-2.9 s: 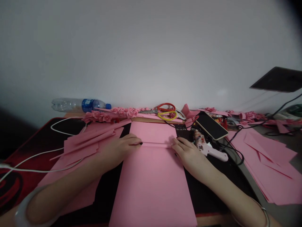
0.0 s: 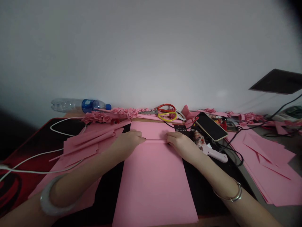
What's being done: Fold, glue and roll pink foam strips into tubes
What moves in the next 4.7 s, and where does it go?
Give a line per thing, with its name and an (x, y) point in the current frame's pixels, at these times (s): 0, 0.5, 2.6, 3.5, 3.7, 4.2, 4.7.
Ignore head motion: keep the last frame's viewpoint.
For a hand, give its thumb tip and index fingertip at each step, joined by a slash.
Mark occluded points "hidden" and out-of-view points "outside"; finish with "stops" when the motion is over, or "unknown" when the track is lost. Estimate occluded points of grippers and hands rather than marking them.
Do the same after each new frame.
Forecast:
rolled pink foam strip: (155, 142) (155, 145) (155, 152) (149, 150) (147, 149) (146, 149) hidden
pale pink hot glue gun: (207, 149) (207, 149) (207, 149) (206, 148) (205, 148) (204, 144) (178, 136)
left hand: (138, 140)/(144, 145) (141, 158)/(146, 148) (139, 152)/(141, 158) (136, 163)/(153, 152) (134, 165)/(152, 152) (134, 165)/(148, 151) unknown
right hand: (170, 141)/(167, 145) (178, 153)/(166, 146) (173, 153)/(169, 157) (191, 136)/(181, 135) (217, 153)/(210, 143) (201, 150)/(198, 146) (174, 142)/(180, 151)

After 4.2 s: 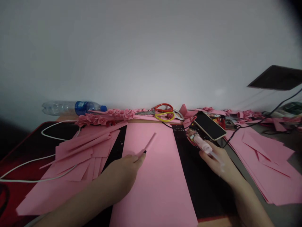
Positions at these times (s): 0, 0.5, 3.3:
pale pink hot glue gun: (203, 145) (175, 138) (165, 165)
right hand: (200, 150)/(197, 146) (171, 144)/(178, 153) (163, 174)/(166, 182)

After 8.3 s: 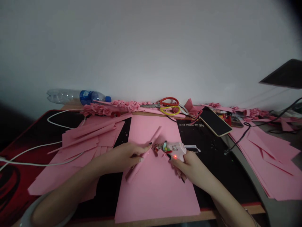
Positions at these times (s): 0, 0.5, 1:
pale pink hot glue gun: (174, 151) (176, 145) (178, 140)
right hand: (171, 158)/(176, 169) (172, 152)/(179, 166) (174, 146)/(181, 162)

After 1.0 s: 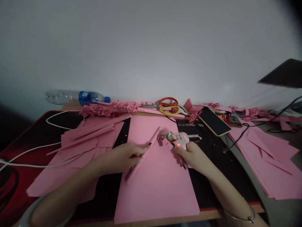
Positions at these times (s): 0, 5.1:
pale pink hot glue gun: (177, 140) (205, 140)
right hand: (174, 146)/(181, 162) (170, 135)/(169, 138)

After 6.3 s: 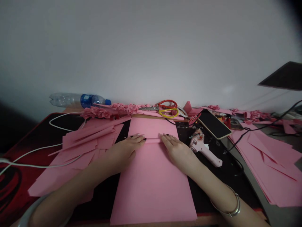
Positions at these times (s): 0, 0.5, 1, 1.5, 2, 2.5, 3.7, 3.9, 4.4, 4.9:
left hand: (132, 150)/(146, 141) (131, 155)/(148, 144) (134, 148)/(145, 140) (134, 146)/(146, 139) (132, 156)/(147, 146) (130, 156)/(148, 144) (136, 141)/(138, 145) (136, 141)/(139, 143) (138, 142)/(140, 144) unknown
right hand: (170, 146)/(160, 136) (170, 150)/(161, 137) (169, 147)/(160, 135) (168, 147)/(160, 134) (171, 154)/(161, 139) (169, 151)/(161, 137) (167, 141)/(165, 143) (166, 140)/(163, 141) (167, 141)/(164, 140) (167, 138)/(165, 138)

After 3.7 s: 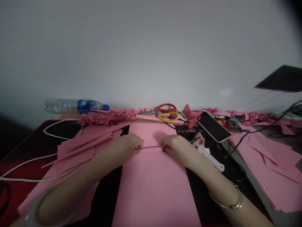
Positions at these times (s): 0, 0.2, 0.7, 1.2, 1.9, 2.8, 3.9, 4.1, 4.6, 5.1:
rolled pink foam strip: (152, 149) (152, 148) (153, 147) (153, 146) (153, 146) (158, 138) (153, 143) (153, 147) (153, 152) (154, 153)
right hand: (167, 147)/(165, 149) (166, 146)/(163, 147) (167, 147)/(164, 146) (168, 144)/(165, 145) (171, 154)/(165, 147) (181, 143)/(176, 140) (175, 144)/(171, 142) (172, 147)/(169, 144) (165, 152)/(164, 149) (164, 153)/(164, 151)

